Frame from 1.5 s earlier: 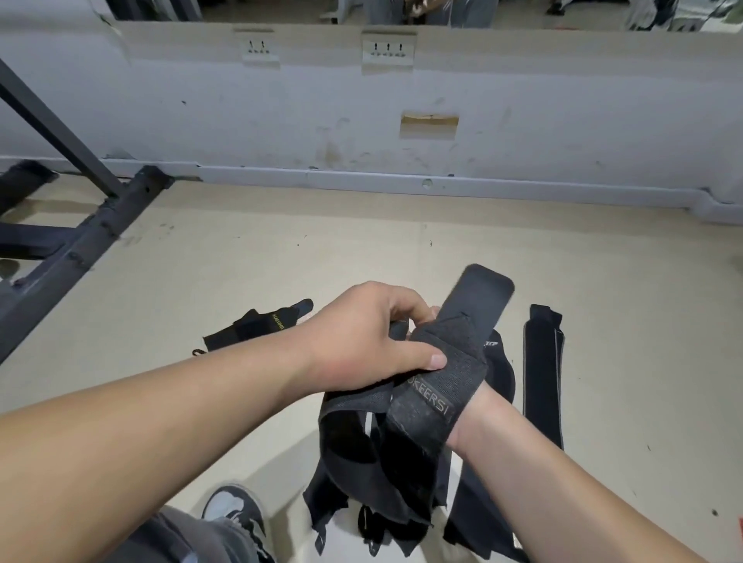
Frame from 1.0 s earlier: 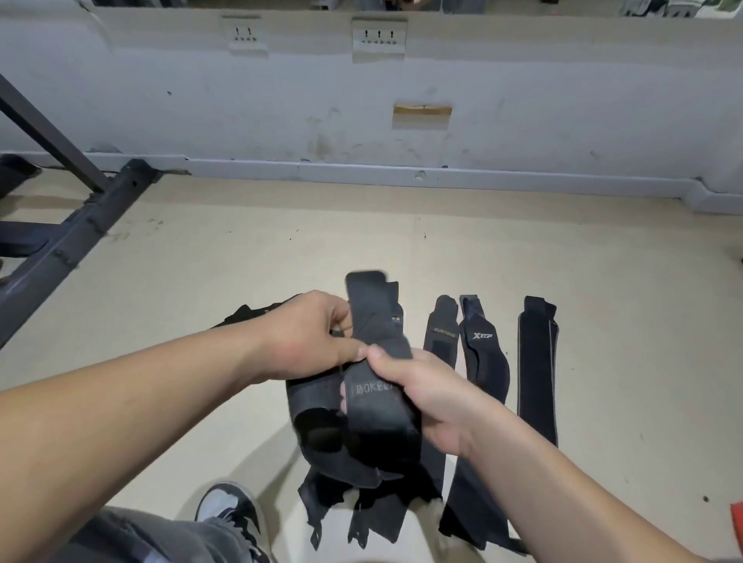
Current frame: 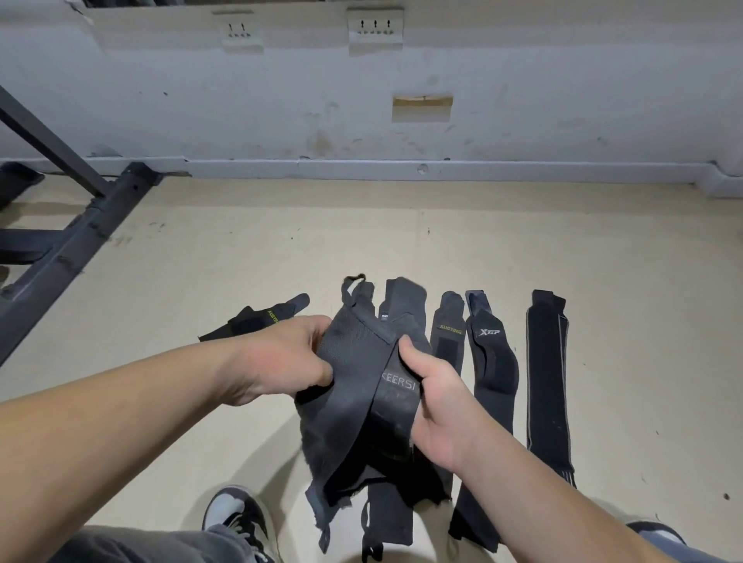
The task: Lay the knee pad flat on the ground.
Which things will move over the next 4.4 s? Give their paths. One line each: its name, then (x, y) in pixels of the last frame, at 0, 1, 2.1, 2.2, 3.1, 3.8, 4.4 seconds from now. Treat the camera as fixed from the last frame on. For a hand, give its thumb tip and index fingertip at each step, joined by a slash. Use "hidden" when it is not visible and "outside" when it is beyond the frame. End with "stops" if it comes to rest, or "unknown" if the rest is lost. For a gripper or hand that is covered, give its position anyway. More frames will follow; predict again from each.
black BOKEERSI wrap strap: (395, 430) (430, 367) (449, 275) (445, 266) (414, 344) (373, 461) (405, 455)
black XUEYING wrap strap: (342, 395) (395, 316) (371, 350) (371, 355) (378, 339) (317, 448) (350, 440)
left hand: (321, 380)/(345, 363) (314, 336)/(334, 354) (396, 334)/(350, 311) (395, 333)/(374, 307) (402, 313)/(377, 252) (325, 406)/(314, 399) (371, 372)/(352, 390)
right hand: (397, 338)/(367, 345) (469, 270)/(436, 282) (400, 285)/(391, 276) (397, 287)/(391, 277) (416, 275)/(368, 271) (349, 416)/(330, 416) (388, 391)/(385, 386)

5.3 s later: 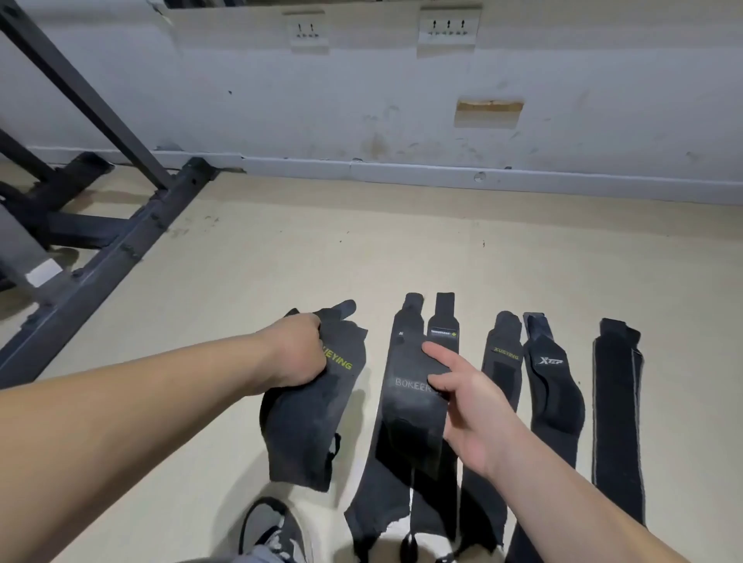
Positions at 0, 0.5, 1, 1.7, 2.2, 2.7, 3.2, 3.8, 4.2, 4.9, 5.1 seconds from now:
black BOKEERSI wrap strap: (414, 430) (391, 405) (383, 366) (384, 385) (387, 377) (387, 377) (387, 377) (395, 377) (402, 366) (432, 347) (432, 364)
black XUEYING wrap strap: (304, 424) (328, 413) (347, 387) stops
black XUEYING wrap strap: (331, 313) (331, 313) (291, 306) (297, 327) (335, 324) (346, 358) (342, 381) (346, 374) stops
left hand: (309, 342)/(319, 352) (342, 350)/(341, 357) (331, 324)/(334, 317) (312, 344)/(308, 343) (355, 322)/(350, 326) (321, 394)/(327, 387) (323, 405)/(342, 358) (397, 393)/(388, 370) (398, 387)/(394, 366) (411, 361)/(396, 355) (414, 345)/(416, 368)
right hand: (433, 389)/(422, 343) (408, 361)/(399, 350) (394, 318)/(388, 311) (386, 336)/(388, 323) (368, 304)/(367, 312) (384, 329)/(383, 323) (364, 358)/(367, 348) (410, 360)/(420, 361) (415, 358)/(422, 358) (458, 307)/(454, 288) (451, 327)/(445, 318)

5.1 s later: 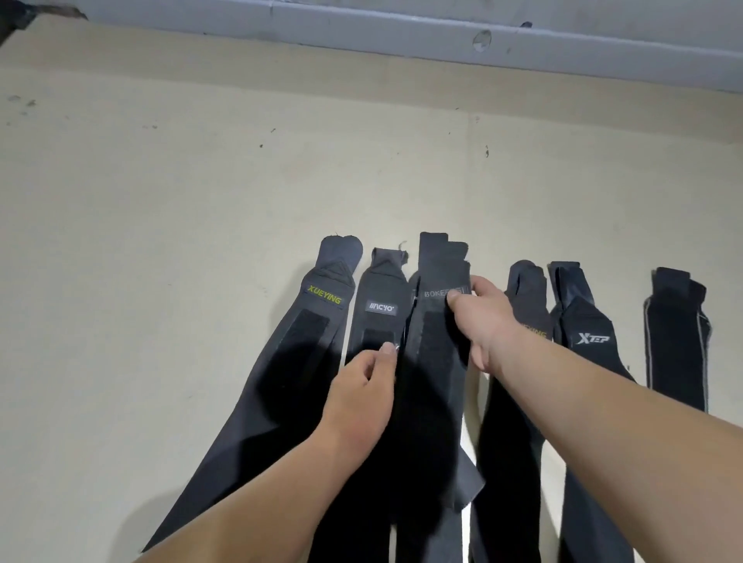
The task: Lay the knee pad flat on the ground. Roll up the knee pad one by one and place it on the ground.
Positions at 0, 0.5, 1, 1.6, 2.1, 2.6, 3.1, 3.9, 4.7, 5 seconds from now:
black BOKEERSI wrap strap: (432, 389) (452, 410) (416, 453) (399, 462) hidden hidden hidden hidden hidden hidden
black XUEYING wrap strap: (284, 400) (284, 400) (284, 400) (283, 428) (294, 446) (301, 406) hidden hidden hidden hidden
black XUEYING wrap strap: (282, 389) (282, 389) (282, 389) (276, 410) (295, 421) (305, 378) hidden hidden hidden hidden
left hand: (394, 341)/(396, 374) (461, 501)/(448, 498) (417, 486)/(413, 498) (296, 414)/(253, 371) (314, 420)/(280, 387) (343, 389)/(348, 381) unknown
right hand: (451, 296)/(441, 281) (457, 291)/(447, 282) (402, 370)/(410, 318) (406, 386)/(402, 344) (329, 389)/(323, 385) (331, 339)/(323, 353) unknown

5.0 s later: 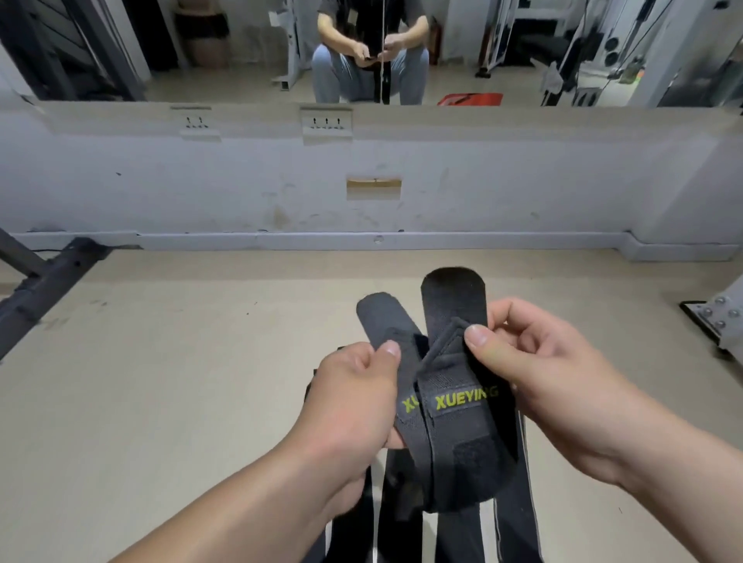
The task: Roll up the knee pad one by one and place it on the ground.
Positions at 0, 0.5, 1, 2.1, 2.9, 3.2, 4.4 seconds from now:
black XUEYING wrap strap: (409, 435) (456, 508) (457, 504) (448, 468) (458, 410) (415, 378) (397, 372)
black XUEYING wrap strap: (464, 435) (470, 501) (471, 498) (454, 462) (462, 405) (418, 375) (400, 368)
left hand: (400, 337)/(410, 373) (436, 411)/(442, 448) (455, 424)/(452, 462) (474, 471)/(491, 478) (477, 409)/(486, 427) (420, 349)/(409, 376) (387, 350)/(392, 334)
right hand: (454, 339)/(474, 351) (457, 413)/(468, 428) (448, 411)/(460, 425) (463, 297)/(446, 319) (476, 320)/(443, 347) (448, 316)/(427, 305) (443, 370)/(439, 351)

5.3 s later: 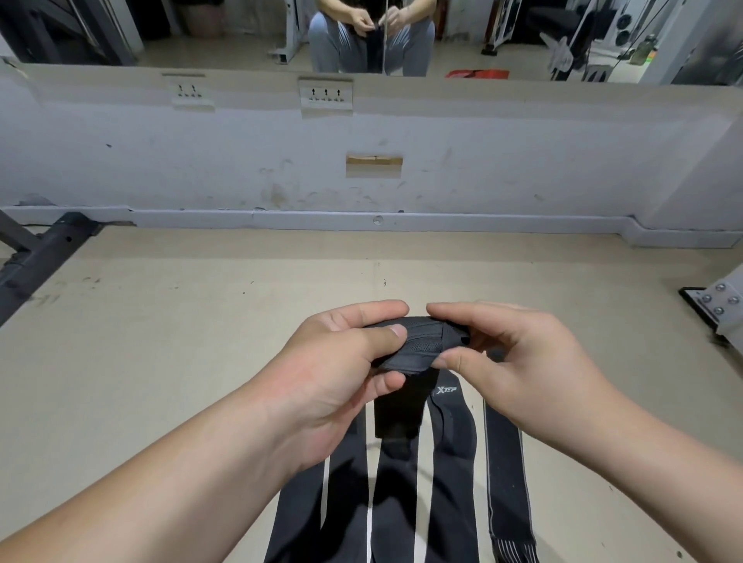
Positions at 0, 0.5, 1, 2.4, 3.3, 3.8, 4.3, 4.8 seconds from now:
black XUEYING wrap strap: (412, 352) (423, 376) (417, 366) (412, 393) (413, 369) (430, 363) (441, 367) (409, 370)
black XUEYING wrap strap: (416, 348) (425, 373) (420, 362) (416, 389) (416, 366) (432, 361) (443, 364) (412, 368)
left hand: (403, 330)/(410, 308) (435, 326)/(446, 324) (404, 315)/(421, 316) (407, 316)/(435, 309) (403, 284)/(426, 289) (424, 301)/(440, 312) (416, 324)/(438, 297) (412, 289)/(448, 335)
right hand: (436, 352)/(423, 308) (451, 326)/(437, 326) (444, 320)/(460, 306) (425, 317)/(443, 323) (439, 311)/(439, 298) (439, 315)/(421, 294) (434, 315)/(419, 295) (440, 352)/(433, 370)

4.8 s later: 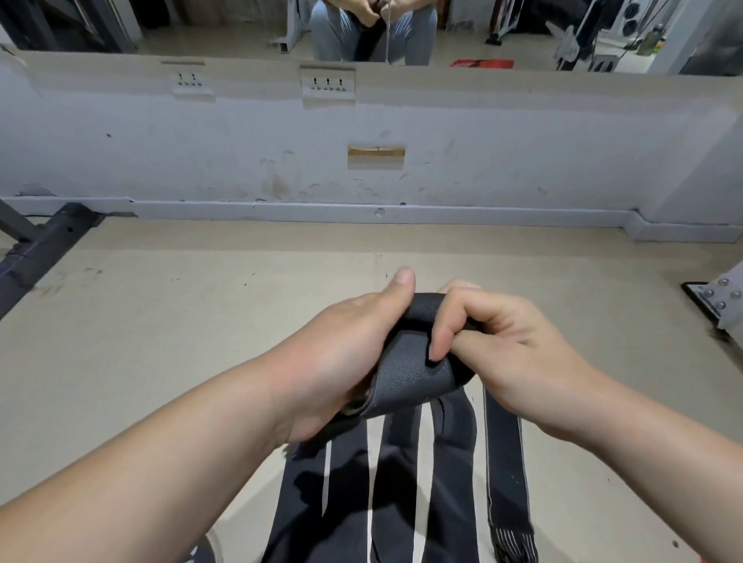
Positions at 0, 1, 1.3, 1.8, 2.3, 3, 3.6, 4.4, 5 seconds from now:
black XUEYING wrap strap: (412, 360) (440, 343) (442, 336) (433, 326) (433, 339) (427, 338) (441, 348) (428, 337) (425, 328)
black XUEYING wrap strap: (414, 358) (442, 340) (445, 334) (435, 324) (435, 337) (430, 336) (444, 346) (430, 334) (428, 325)
left hand: (415, 279)/(451, 325) (424, 254)/(445, 281) (435, 281)/(450, 261) (432, 260)/(445, 286) (423, 312)/(440, 281) (418, 287)/(420, 270) (424, 270)/(431, 295) (429, 345)/(424, 298) (426, 333)/(421, 280)
right hand: (443, 342)/(437, 359) (438, 282)/(436, 279) (445, 293)/(424, 258) (433, 304)/(432, 274) (441, 268)/(395, 292) (426, 298)/(408, 291) (427, 307)/(433, 278) (430, 311)/(409, 309) (419, 305)/(419, 341)

